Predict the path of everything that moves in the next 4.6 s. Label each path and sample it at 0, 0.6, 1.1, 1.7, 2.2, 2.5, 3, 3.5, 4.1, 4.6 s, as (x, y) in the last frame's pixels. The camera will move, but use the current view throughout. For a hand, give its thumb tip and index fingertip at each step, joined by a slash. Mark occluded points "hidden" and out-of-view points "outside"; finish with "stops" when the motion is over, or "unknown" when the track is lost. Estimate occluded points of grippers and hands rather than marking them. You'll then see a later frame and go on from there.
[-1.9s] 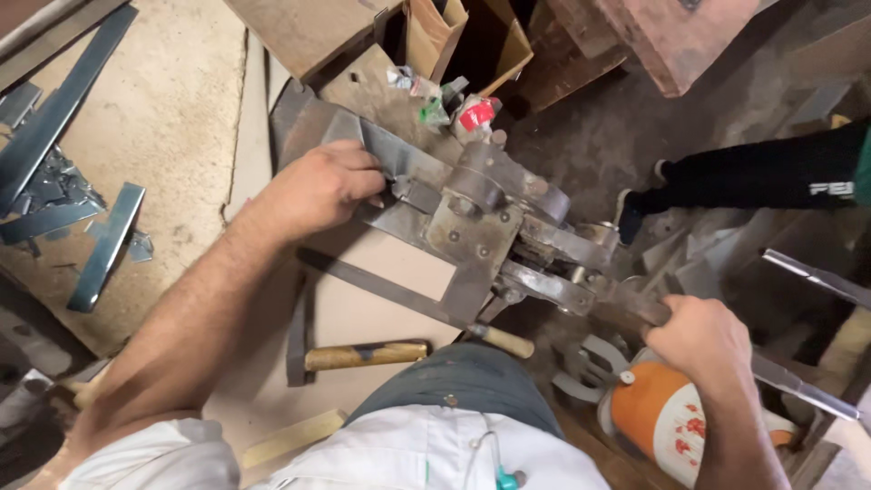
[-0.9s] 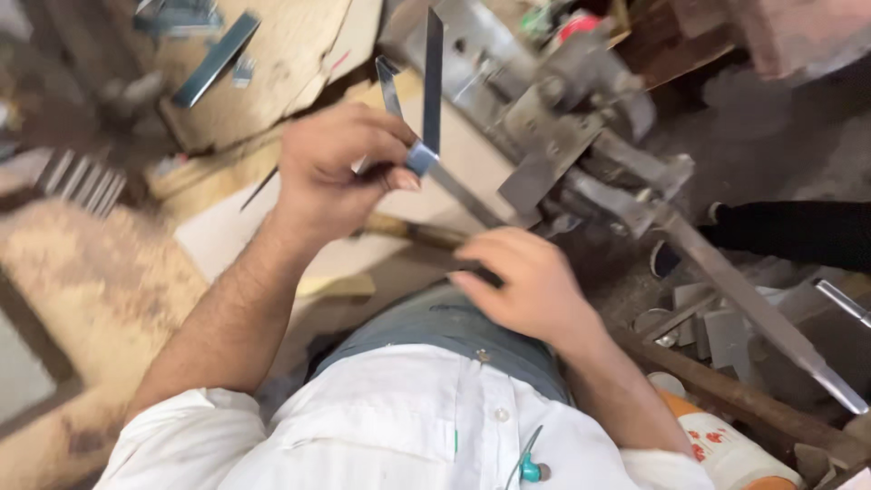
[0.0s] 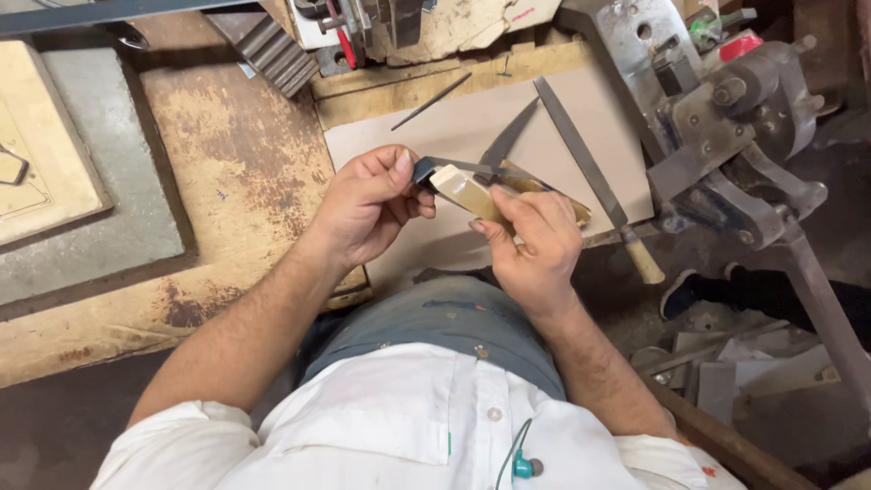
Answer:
bent dark steel strip: (456, 166) (470, 180) (392, 152) (515, 164) (613, 18) (610, 31) (595, 30) (595, 35) (594, 40) (587, 51)
light wooden template block: (476, 199) (468, 208) (458, 225) (449, 194) stops
long steel bender lever: (833, 320) (833, 320) (833, 320) (833, 320) (800, 345) (823, 369) (810, 359) (792, 348) (790, 353) (809, 367)
left hand: (404, 157)/(415, 172) (411, 170)/(422, 183) (369, 99)/(375, 129) (525, 184)/(530, 133) (578, 44)/(617, 1) (569, 49)/(606, 17) (551, 42)/(590, 14) (551, 47)/(592, 18) (549, 53)/(593, 23) (563, 71)/(577, 40)
right hand: (478, 222)/(496, 191) (467, 226)/(481, 199) (455, 245)/(471, 213) (521, 197)/(513, 186) (716, 291)/(766, 287) (737, 323)/(767, 330) (716, 319)/(738, 322) (725, 326)/(736, 318) (716, 329)/(728, 329) (713, 337)/(734, 333)

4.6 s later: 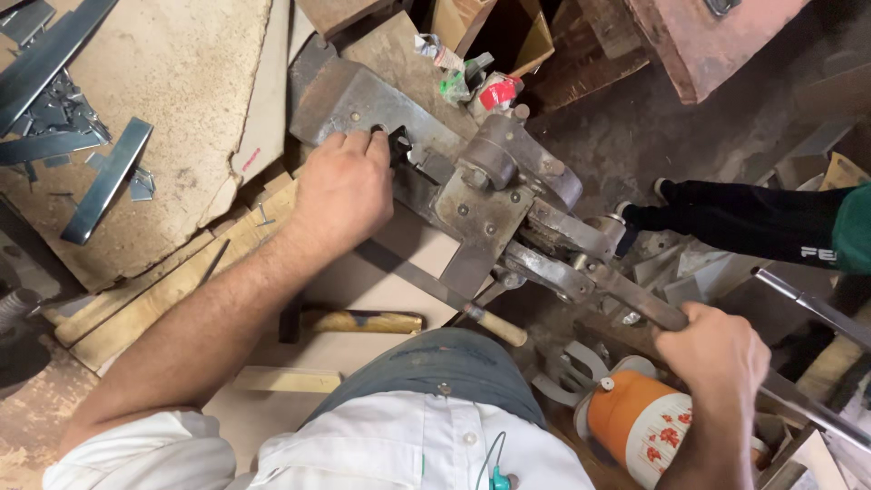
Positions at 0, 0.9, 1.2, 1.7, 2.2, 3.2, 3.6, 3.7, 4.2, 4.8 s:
bent dark steel strip: (393, 143) (396, 143) (393, 147) (327, 269) (160, 426) (303, 387) (316, 368) (318, 361) (286, 296) (390, 77)
light wooden template block: (287, 380) (287, 380) (287, 380) (287, 380) (310, 374) (302, 439) (310, 426) (313, 420) (330, 349) (287, 374)
long steel bender lever: (735, 357) (746, 365) (727, 364) (698, 400) (687, 411) (687, 411) (687, 411) (687, 411) (687, 411) (705, 325)
left hand: (380, 172)/(378, 137) (381, 172)/(378, 151) (383, 173)/(376, 155) (342, 269)/(313, 229) (138, 450)/(145, 427) (249, 415)/(265, 407) (266, 400)/(286, 386) (268, 395)/(287, 382) (298, 342)/(276, 330) (375, 143)/(378, 134)
right hand: (653, 331)/(674, 313) (672, 344)/(691, 323) (645, 330)/(668, 316) (566, 299)/(597, 278) (339, 383)/(331, 348) (332, 413)/(312, 412) (337, 400)/(316, 398) (337, 396)/(315, 393) (358, 353)/(346, 336) (615, 279)/(653, 260)

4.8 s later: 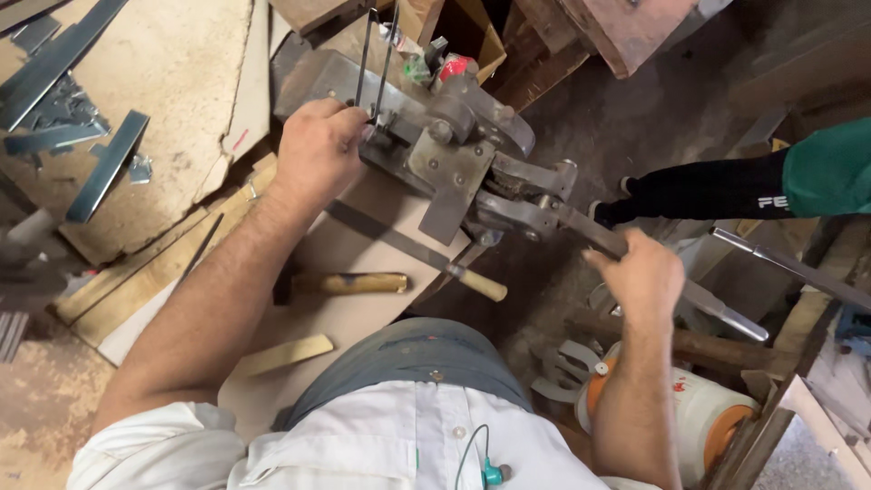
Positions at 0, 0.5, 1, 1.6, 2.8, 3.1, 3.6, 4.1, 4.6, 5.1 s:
bent dark steel strip: (373, 75) (381, 99) (382, 95) (388, 102) (274, 316) (280, 321) (303, 315) (310, 303) (316, 293) (317, 286)
light wooden template block: (283, 355) (283, 355) (283, 355) (283, 355) (320, 350) (311, 344) (303, 346) (302, 336) (307, 321) (312, 309)
long steel bender lever: (663, 274) (701, 284) (690, 289) (701, 290) (690, 252) stops
left hand: (362, 133)/(364, 124) (367, 136)/(375, 122) (368, 136)/(373, 127) (374, 125)/(377, 120) (230, 314)/(244, 322) (244, 319)/(259, 328) (261, 316)/(272, 325) (256, 319)/(274, 317) (232, 324)/(248, 312) (263, 331)/(263, 294)
right hand: (585, 255)/(616, 235) (641, 277)/(656, 256) (630, 278)/(636, 265) (619, 269)/(638, 265) (331, 357)/(325, 335) (324, 346)/(324, 327) (319, 344)/(316, 331) (324, 328)/(317, 311) (371, 295)/(379, 255) (375, 291)/(385, 255)

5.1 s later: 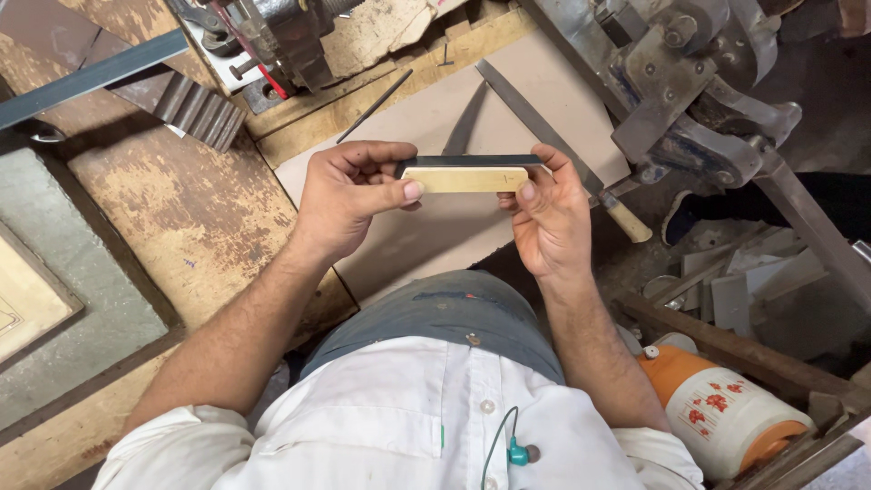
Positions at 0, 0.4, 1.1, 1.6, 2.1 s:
bent dark steel strip: (470, 161) (473, 167) (476, 179) (482, 199) (470, 183)
light wooden template block: (465, 180) (468, 184) (473, 198) (475, 226) (475, 205)
left hand: (413, 187)/(412, 154) (417, 187)/(416, 163) (420, 210)/(419, 175) (438, 212)/(456, 205) (447, 198)/(469, 211)
right hand: (525, 183)/(537, 151) (525, 187)/(545, 160) (536, 195)/(542, 161) (531, 205)/(546, 152) (528, 170)/(515, 144)

